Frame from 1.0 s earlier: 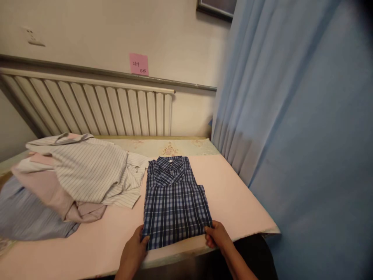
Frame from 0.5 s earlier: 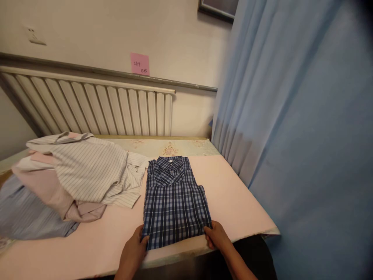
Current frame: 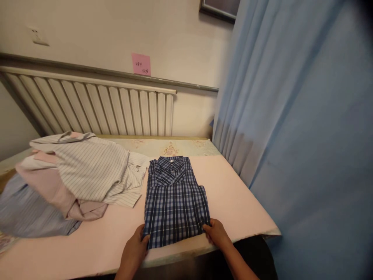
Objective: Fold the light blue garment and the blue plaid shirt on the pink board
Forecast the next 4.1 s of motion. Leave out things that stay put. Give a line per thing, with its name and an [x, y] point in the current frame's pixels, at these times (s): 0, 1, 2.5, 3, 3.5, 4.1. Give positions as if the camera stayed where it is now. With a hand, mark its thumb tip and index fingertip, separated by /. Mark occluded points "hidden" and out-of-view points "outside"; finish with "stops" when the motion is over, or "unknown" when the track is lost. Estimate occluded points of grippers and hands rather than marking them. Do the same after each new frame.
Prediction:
blue plaid shirt: [174, 200] [175, 200] [175, 201] [176, 201] [178, 209] [176, 206]
left hand: [146, 233]/[146, 225] [146, 233]/[146, 225] [153, 202]/[151, 203] [155, 199]/[158, 197] [150, 218]/[154, 215] [151, 221]/[157, 218]

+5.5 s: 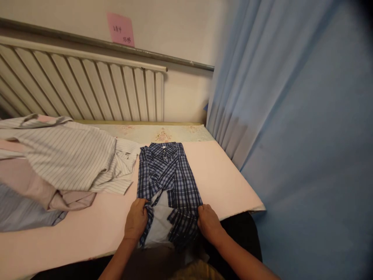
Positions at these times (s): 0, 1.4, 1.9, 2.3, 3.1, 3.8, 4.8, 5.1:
blue plaid shirt: [167, 192] [168, 193] [167, 193] [167, 193] [167, 193] [167, 193] [169, 199] [169, 205]
left hand: [142, 208]/[148, 204] [143, 208]/[149, 203] [143, 208]/[148, 204] [143, 207]/[148, 204] [143, 208]/[148, 203] [143, 208]/[148, 203] [133, 263]/[144, 252] unknown
right hand: [204, 218]/[199, 216] [201, 212]/[198, 212] [204, 214]/[200, 213] [203, 215]/[201, 212] [203, 215]/[200, 212] [202, 214]/[199, 211] [198, 240]/[196, 234] [200, 240]/[199, 235]

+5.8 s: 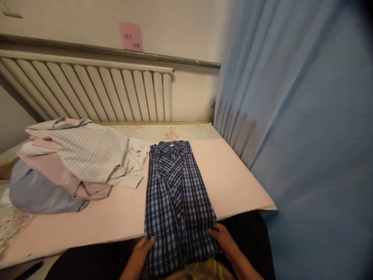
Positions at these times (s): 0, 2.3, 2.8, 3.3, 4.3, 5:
blue plaid shirt: [177, 204] [176, 208] [177, 207] [175, 203] [173, 181] [173, 181]
right hand: [207, 229]/[206, 228] [213, 240]/[204, 232] [217, 245]/[207, 236] [213, 231]/[203, 219] [179, 203]/[176, 191] [202, 208]/[198, 196]

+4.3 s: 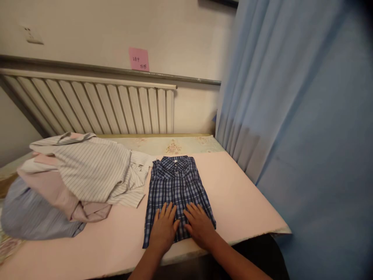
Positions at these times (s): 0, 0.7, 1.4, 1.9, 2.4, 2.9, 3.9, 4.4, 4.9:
left hand: [177, 220]/[177, 207] [165, 234]/[165, 217] [153, 247]/[162, 230] [173, 224]/[172, 212] [172, 225]/[172, 213] [172, 225]/[172, 213] [173, 224]/[172, 211] [168, 215]/[164, 201] [165, 208]/[161, 197]
right hand: [185, 226]/[181, 212] [210, 232]/[206, 217] [211, 240]/[202, 231] [202, 185]/[203, 183] [195, 181]/[196, 180] [197, 178]/[201, 179] [197, 208]/[197, 197] [189, 218]/[191, 205] [190, 217]/[191, 205]

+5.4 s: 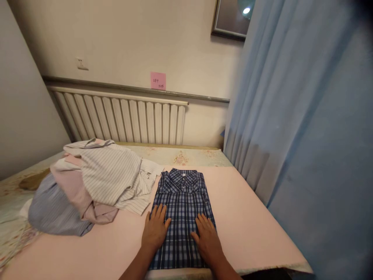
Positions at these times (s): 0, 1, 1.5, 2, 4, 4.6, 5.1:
blue plaid shirt: [183, 215] [183, 215] [183, 215] [183, 215] [182, 208] [181, 205] [181, 204]
left hand: [169, 219]/[166, 206] [168, 218]/[166, 206] [168, 218]/[166, 206] [168, 218]/[166, 206] [162, 194]/[159, 196] [159, 194]/[159, 196] [149, 222]/[151, 220]
right hand: [193, 231]/[195, 219] [194, 233]/[195, 219] [193, 231]/[195, 219] [194, 231]/[195, 219] [205, 199]/[205, 202] [208, 195]/[207, 200] [217, 217]/[215, 215]

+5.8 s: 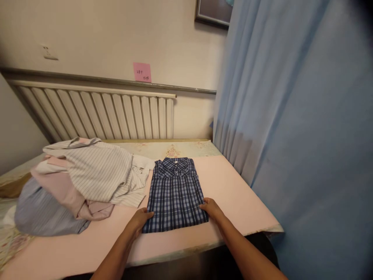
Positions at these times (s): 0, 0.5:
left hand: [155, 212]/[156, 212] [149, 228]/[154, 221]
right hand: [200, 205]/[199, 204] [205, 216]/[202, 211]

